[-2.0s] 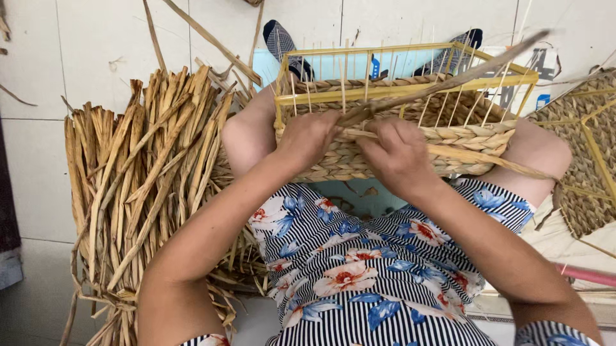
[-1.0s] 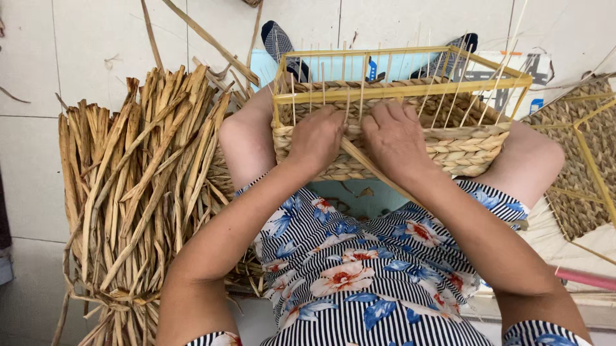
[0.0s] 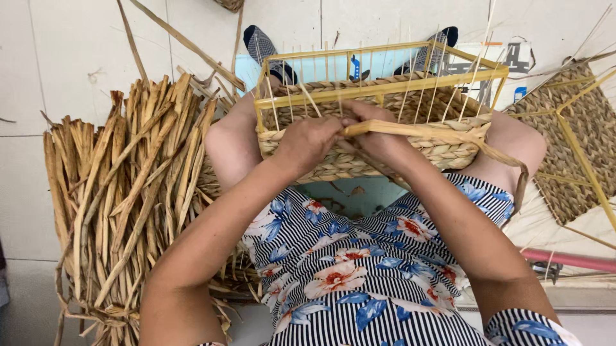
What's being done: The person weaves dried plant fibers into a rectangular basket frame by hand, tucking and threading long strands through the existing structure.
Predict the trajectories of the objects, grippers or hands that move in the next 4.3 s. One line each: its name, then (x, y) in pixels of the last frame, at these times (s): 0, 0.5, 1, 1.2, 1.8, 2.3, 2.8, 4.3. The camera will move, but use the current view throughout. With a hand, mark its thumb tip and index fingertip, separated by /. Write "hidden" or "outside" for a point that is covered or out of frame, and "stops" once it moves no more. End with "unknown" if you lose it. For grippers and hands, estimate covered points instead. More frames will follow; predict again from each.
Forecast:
short brownish dried fiber strand: (377, 166) (371, 172) (373, 175) (362, 157) (431, 106) (392, 125) (391, 128) (390, 167)
long tan fiber strand with dark tip: (443, 135) (472, 142) (481, 148) (451, 141) (482, 174) (400, 174) (406, 180) (451, 115)
left hand: (339, 131)/(335, 130) (340, 130)/(346, 122) (351, 117)/(354, 111) (352, 130)/(357, 123) (361, 126)/(354, 132) (362, 128)/(360, 128) (364, 118)/(370, 110) (372, 119)/(375, 113)
right hand: (347, 126)/(345, 113) (391, 134)/(390, 110) (391, 141)/(397, 129) (368, 168)/(375, 144) (369, 124)/(368, 126) (394, 129)/(394, 117) (407, 135)/(410, 131) (398, 142)/(403, 133)

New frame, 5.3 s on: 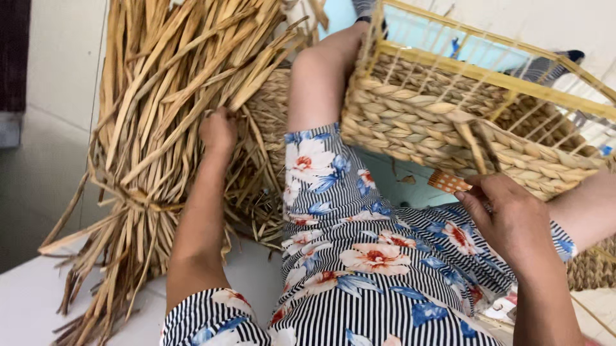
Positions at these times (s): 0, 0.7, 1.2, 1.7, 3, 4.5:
rectangular woven basket with yellow frame: (476, 108) (476, 108) (476, 108) (476, 108) (492, 107) (472, 110)
long golden dried fiber strand: (252, 85) (303, 81) (445, 131) (567, 177) outside (589, 225)
left hand: (233, 122)/(233, 119) (352, 132)/(350, 115) (325, 90)/(328, 88) (435, 134)/(442, 127) (479, 108)/(484, 99) (477, 116)/(477, 115)
right hand: (462, 196)/(473, 183) (379, 183)/(386, 158) unknown

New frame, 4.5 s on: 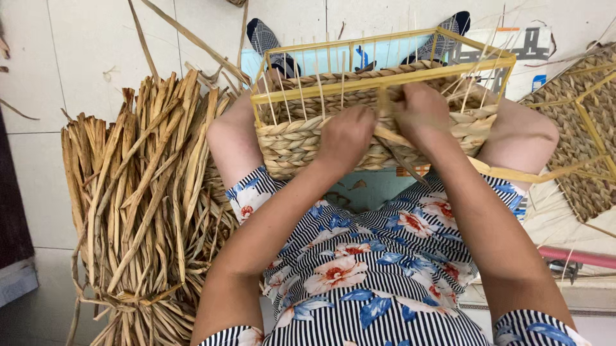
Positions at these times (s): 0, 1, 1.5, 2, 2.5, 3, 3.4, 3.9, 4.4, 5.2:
rectangular woven basket with yellow frame: (379, 106) (378, 106) (367, 108) (368, 114) (365, 110) stops
long tan fiber strand with dark tip: hidden (434, 88) (442, 114) (453, 131) (454, 115) (463, 108) (414, 142) (363, 177) (386, 210) (396, 219)
long golden dried fiber strand: (501, 173) (505, 175) (435, 160) (436, 178) (378, 159) (367, 144) (481, 99) (466, 99) (467, 72) (492, 152)
left hand: (370, 117)/(371, 115) (371, 110)/(368, 114) (364, 111)/(356, 113) (347, 113)/(344, 111) (359, 121)/(364, 120) (366, 117)/(365, 117) (372, 128)/(374, 119) (374, 120)/(372, 117) (370, 119)/(372, 114) (377, 110)/(381, 94)
right hand: (398, 101)/(401, 98) (452, 116)/(463, 106) (498, 112)/(491, 107) (546, 136)/(532, 131) (382, 171)/(394, 156) (387, 157)/(392, 144) (414, 137)/(411, 117) (382, 193)/(383, 188) (395, 132)/(389, 136) (394, 136)/(404, 127)

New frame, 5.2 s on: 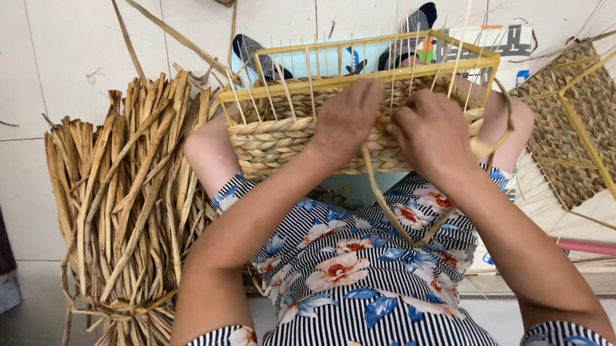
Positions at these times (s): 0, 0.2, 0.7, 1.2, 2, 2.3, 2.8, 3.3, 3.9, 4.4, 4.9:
rectangular woven basket with yellow frame: (358, 108) (356, 109) (356, 109) (353, 108) (348, 107) (344, 107) (346, 104) (345, 111) (342, 110) stops
long tan fiber strand with dark tip: (390, 216) (398, 224) (436, 60) (470, 79) (495, 74) (490, 47) (492, 65) (425, 159) (426, 158) (475, 98) (456, 101)
long golden dried fiber strand: (481, 147) (450, 129) (489, 131) (415, 178) (399, 152) (431, 102) (525, 106) (489, 95) (425, 120) (478, 118) (426, 139)
left hand: (369, 109)/(372, 92) (383, 115)/(385, 105) (377, 119)/(371, 123) (385, 117)/(382, 116) (391, 114)/(393, 108) (396, 125)/(394, 115) (386, 129)/(382, 121) (393, 122)/(394, 116) (395, 110)/(399, 98) (412, 121)/(410, 112) (401, 116)/(399, 112)
right hand: (386, 134)/(395, 125) (373, 184)/(382, 155) (398, 119)/(400, 112) (409, 140)/(399, 125) (409, 161)/(422, 143) (443, 110)/(468, 88) (404, 124)/(403, 112) (423, 126)/(420, 117) (429, 125)/(440, 118) (519, 101)/(547, 80) (420, 116)/(411, 115)

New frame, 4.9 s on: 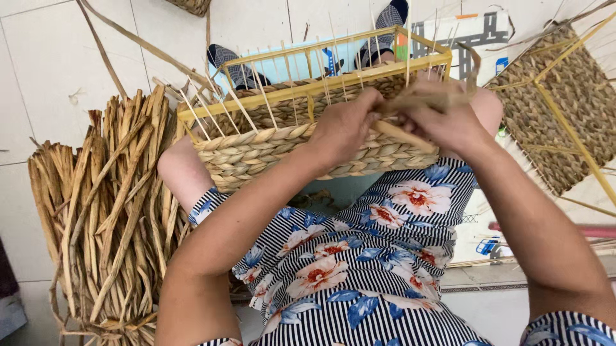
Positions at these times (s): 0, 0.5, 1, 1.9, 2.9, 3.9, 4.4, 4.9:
long tan fiber strand with dark tip: (433, 98) (416, 90) (445, 106) (418, 128) hidden (438, 95) (456, 100) (472, 104)
long golden dried fiber strand: (406, 137) (395, 149) (413, 141) (457, 82) (428, 112) (433, 131) (429, 132) (453, 144)
left hand: (380, 116)/(378, 112) (386, 115)/(378, 117) (388, 112)/(386, 109) (399, 103)/(401, 99) (413, 105)/(415, 103) (411, 102)/(416, 90) (415, 104)/(413, 108) (426, 100)/(426, 101)
right hand: (399, 115)/(391, 114) (423, 113)/(425, 98) (419, 153)/(421, 137) (428, 107)/(410, 124) (435, 131)/(443, 123) (456, 97)/(454, 81) (447, 111)/(449, 107) (492, 115)/(495, 108)

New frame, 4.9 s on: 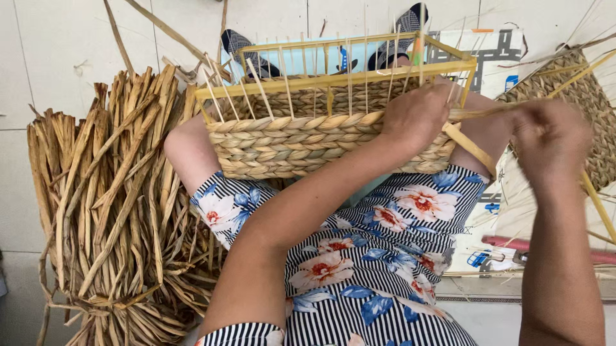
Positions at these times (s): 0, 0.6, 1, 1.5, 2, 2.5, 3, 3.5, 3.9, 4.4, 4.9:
long golden dried fiber strand: (472, 147) (447, 133) (445, 147) (445, 147) (445, 147) (445, 147) (445, 147) (445, 147) (445, 147) (445, 147) hidden
wide pale dried fiber strand: hidden hidden hidden hidden hidden (167, 168) (125, 227) (239, 175) (374, 157) (520, 165) (564, 169)
left hand: (442, 103)/(441, 104) (439, 96)/(442, 75) (149, 149)/(151, 149) (161, 198)/(160, 194) (171, 195)/(175, 203) (181, 202)/(179, 204) (107, 225)/(106, 224) (237, 201)/(229, 171) (232, 141)/(235, 137) (422, 164)/(420, 151) (452, 138)/(452, 126)
right hand: (506, 124)/(510, 117) (457, 146)/(467, 136) (473, 145)/(481, 137) (481, 137)/(488, 131) (471, 146)/(476, 138) (458, 148)/(466, 139) (419, 151)/(426, 142) (327, 227)/(317, 216) (456, 190)/(457, 171) (443, 177)/(448, 159) (461, 144)/(467, 134)

